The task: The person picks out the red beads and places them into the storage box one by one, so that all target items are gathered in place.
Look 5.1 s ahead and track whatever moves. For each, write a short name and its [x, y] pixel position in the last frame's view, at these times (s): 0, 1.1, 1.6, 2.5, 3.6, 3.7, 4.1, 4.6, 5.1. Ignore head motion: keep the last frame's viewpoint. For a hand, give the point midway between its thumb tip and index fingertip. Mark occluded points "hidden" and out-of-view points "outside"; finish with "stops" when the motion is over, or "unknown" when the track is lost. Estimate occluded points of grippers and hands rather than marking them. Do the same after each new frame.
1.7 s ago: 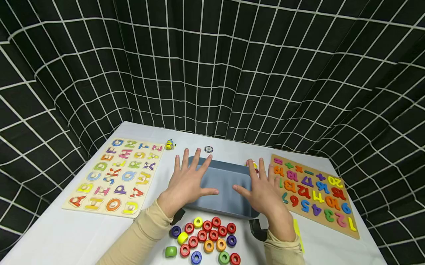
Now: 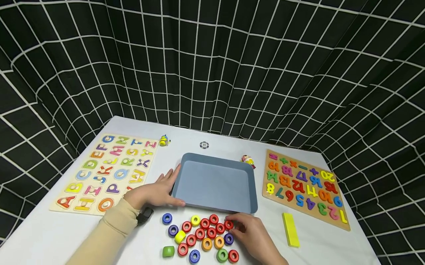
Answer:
red bead: [228, 225] [202, 191] stops
red bead: [233, 256] [233, 256] [233, 256] [224, 195] [216, 196] stops
red bead: [220, 228] [220, 228] [220, 228] [220, 228] [220, 228] [220, 228] [217, 226] [230, 195] [228, 200]
purple bead: [228, 239] [228, 239] [228, 239] [228, 239] [229, 229] [235, 231] stops
right hand: [231, 226] [218, 193] [241, 247] [228, 198] [226, 228] [228, 231] [220, 228] [233, 197] [230, 195]

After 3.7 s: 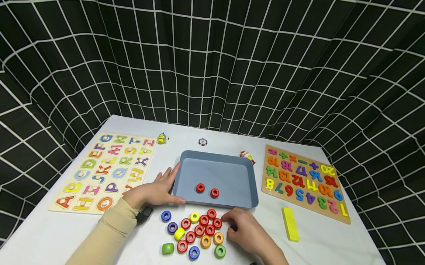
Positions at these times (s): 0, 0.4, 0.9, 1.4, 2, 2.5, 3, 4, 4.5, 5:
red bead: [217, 223] [217, 222] [229, 191] [226, 197] stops
red bead: [212, 213] [212, 213] [212, 213] [212, 213] [212, 213] [210, 217] [222, 200] [232, 192] [237, 188] [237, 188]
red bead: [210, 230] [210, 230] [210, 230] [210, 230] [210, 230] [210, 230] [210, 230] [210, 230] [208, 232] [212, 210]
right hand: [227, 227] [219, 225] [232, 194] [229, 191] [217, 215] [213, 220] [225, 202] [233, 194] [212, 233] [214, 212]

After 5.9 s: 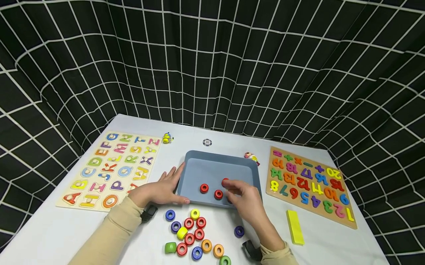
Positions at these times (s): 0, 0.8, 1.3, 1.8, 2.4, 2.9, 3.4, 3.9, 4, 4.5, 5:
red bead: [201, 222] [201, 222] [209, 202] [234, 187] [237, 173] stops
red bead: [189, 223] [189, 223] [189, 223] [189, 223] [189, 223] [189, 223] [189, 223] [202, 210] [212, 197] [233, 187] [233, 186]
yellow bead: [195, 214] [195, 214] [195, 214] [195, 214] [195, 214] [195, 214] [185, 207] stops
right hand: [227, 190] [206, 224] [213, 204] [240, 184] [232, 187] [202, 225] [192, 223] [205, 210] [215, 199] [236, 182] [223, 198]

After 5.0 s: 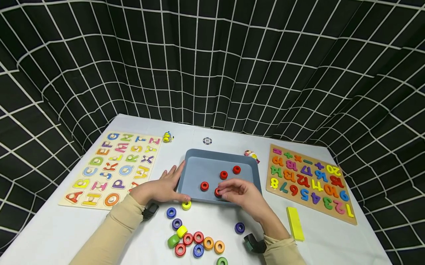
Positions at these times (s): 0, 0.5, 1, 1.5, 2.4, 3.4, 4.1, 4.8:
red bead: [198, 237] [198, 237] [206, 210] [230, 191] stops
red bead: [188, 239] [188, 239] [188, 239] [188, 239] [188, 239] [217, 184] [207, 163] [207, 163]
right hand: [223, 195] [201, 238] [207, 212] [233, 182] [198, 234] [218, 185] [220, 186] [189, 243]

